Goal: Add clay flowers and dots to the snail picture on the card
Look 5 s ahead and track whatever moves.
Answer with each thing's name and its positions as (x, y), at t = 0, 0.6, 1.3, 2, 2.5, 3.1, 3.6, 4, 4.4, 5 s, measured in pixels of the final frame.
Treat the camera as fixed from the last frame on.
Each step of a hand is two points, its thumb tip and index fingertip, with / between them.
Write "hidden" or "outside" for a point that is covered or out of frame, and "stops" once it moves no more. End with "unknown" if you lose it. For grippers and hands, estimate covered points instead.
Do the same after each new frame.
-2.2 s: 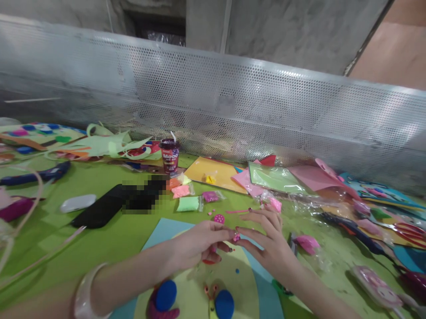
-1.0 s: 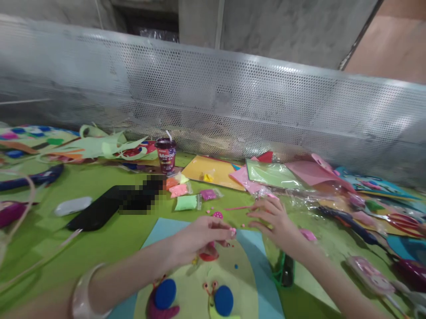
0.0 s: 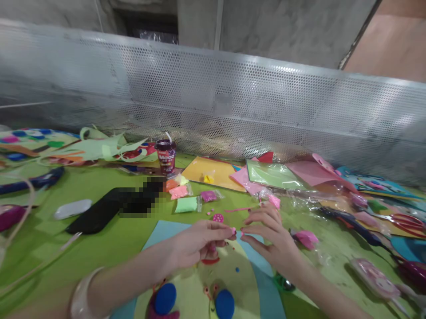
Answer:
small pink clay flower: (234, 231) (238, 237) (238, 238) (233, 228) (233, 225) (239, 236) (239, 237) (240, 237) (240, 237) (241, 241)
left hand: (236, 231)/(233, 235) (237, 236)/(235, 238) (238, 237)/(236, 239) (234, 224)/(231, 228) (233, 222)/(232, 227) (238, 232)/(236, 234) (239, 234)/(236, 235) (240, 234)/(237, 237) (242, 235)/(238, 241) (242, 240)/(240, 246)
right hand: (244, 232)/(243, 234) (243, 236)/(239, 237) (242, 237)/(237, 235) (253, 226)/(252, 226) (250, 225)/(249, 226) (247, 238)/(240, 241) (247, 237)/(240, 236) (245, 237)/(239, 232) (244, 239)/(240, 233) (245, 241)/(242, 239)

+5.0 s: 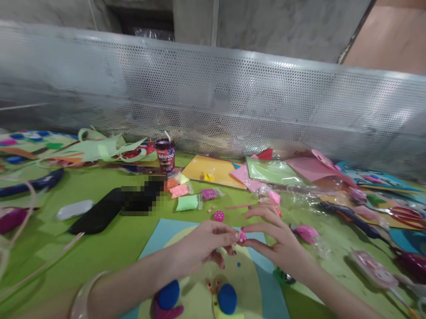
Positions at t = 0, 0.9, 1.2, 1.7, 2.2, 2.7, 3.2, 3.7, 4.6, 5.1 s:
small pink clay flower: (242, 237) (242, 237) (242, 236) (242, 239) (242, 239) (242, 237) (236, 240) (215, 256) (207, 285) outside
left hand: (243, 235)/(241, 242) (244, 237)/(241, 242) (245, 236)/(242, 241) (243, 235)/(241, 240) (244, 236)/(241, 244) (246, 237)/(243, 241) (243, 242)/(237, 245) (217, 256)/(218, 258) (191, 249)/(200, 262) (182, 303)/(191, 308)
right hand: (246, 237)/(242, 234) (243, 242)/(240, 235) (243, 240)/(240, 232) (241, 239)/(236, 234) (239, 241)/(235, 231) (241, 238)/(234, 231) (239, 233)/(234, 236) (215, 245)/(214, 249) (208, 275)/(210, 283) outside

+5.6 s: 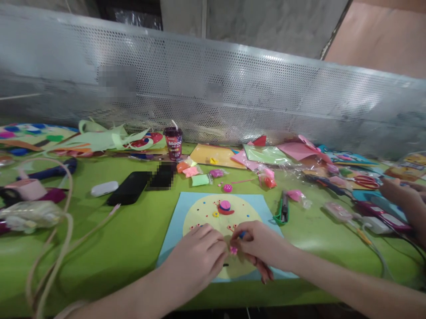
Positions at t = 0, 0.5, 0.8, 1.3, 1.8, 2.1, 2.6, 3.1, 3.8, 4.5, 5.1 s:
left hand: (227, 251)/(228, 252) (231, 264)/(238, 246) (231, 260)/(239, 244) (227, 258)/(238, 246) (224, 260)/(237, 240) (224, 260)/(236, 243) (223, 261)/(238, 244) (220, 262)/(238, 243) (209, 191)/(202, 197) (217, 184)/(219, 185) (219, 169)/(221, 172)
right hand: (230, 242)/(235, 248) (240, 224)/(245, 237) (256, 219)/(253, 229) (260, 215)/(254, 224) (261, 216)/(253, 224) (261, 216)/(253, 223) (262, 216)/(253, 222) (262, 216)/(255, 223) (269, 205)/(272, 223) (223, 180)/(221, 183) (227, 165)/(225, 169)

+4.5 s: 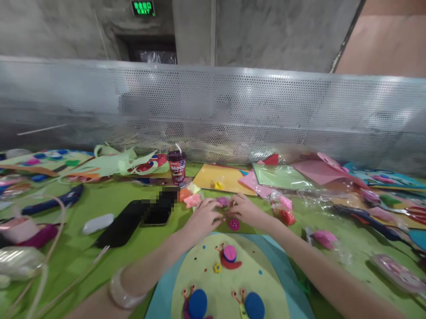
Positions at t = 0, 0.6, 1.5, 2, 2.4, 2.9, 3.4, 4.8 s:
left hand: (222, 219)/(224, 220) (222, 203)/(225, 206) (226, 205)/(225, 207) (222, 201)/(222, 205) (223, 202)/(225, 205) (223, 201)/(224, 204) (223, 203)/(226, 205) (222, 203)/(221, 205)
right hand: (228, 214)/(226, 216) (231, 199)/(230, 203) (227, 203)/(226, 206) (228, 200)/(224, 199) (229, 204)/(221, 204) (230, 200)/(225, 201) (228, 203)/(222, 203) (226, 204)/(219, 205)

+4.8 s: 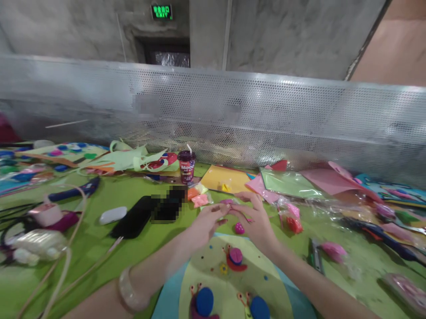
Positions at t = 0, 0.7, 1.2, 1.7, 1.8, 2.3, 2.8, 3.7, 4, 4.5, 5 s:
tiny piece of purple clay: (230, 207) (239, 215) (241, 214) (239, 218) (239, 218) (238, 220) (239, 218) (240, 222) (240, 219) (241, 222) (243, 222)
left hand: (231, 207)/(229, 209) (237, 213)/(237, 214) (236, 212)/(238, 211) (239, 216)/(239, 217) (239, 217)/(239, 217) (240, 221)/(239, 219) (240, 220)/(240, 219) (242, 223)/(241, 221) (241, 219)/(242, 218) (243, 224)/(243, 223) (243, 224)/(241, 222)
right hand: (235, 209)/(227, 209) (242, 214)/(235, 211) (248, 211)/(247, 212) (244, 218)/(241, 220) (244, 218)/(241, 220) (239, 219)/(232, 218) (251, 214)/(248, 214) (249, 220)/(244, 220) (252, 216)/(246, 212) (244, 224)/(238, 220) (253, 217)/(247, 216)

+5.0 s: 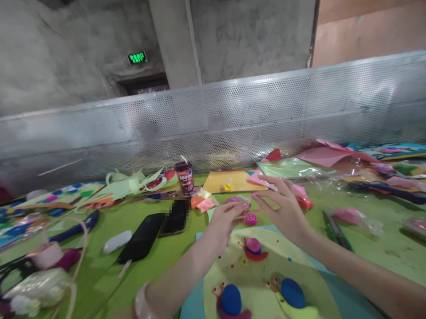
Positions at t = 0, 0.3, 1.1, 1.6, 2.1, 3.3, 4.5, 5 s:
right hand: (256, 195)/(251, 197) (252, 200)/(245, 197) (251, 201)/(246, 200) (251, 207)/(240, 205) (252, 204)/(245, 209) (252, 204)/(245, 210) (250, 206)/(244, 205) (249, 207)/(243, 208)

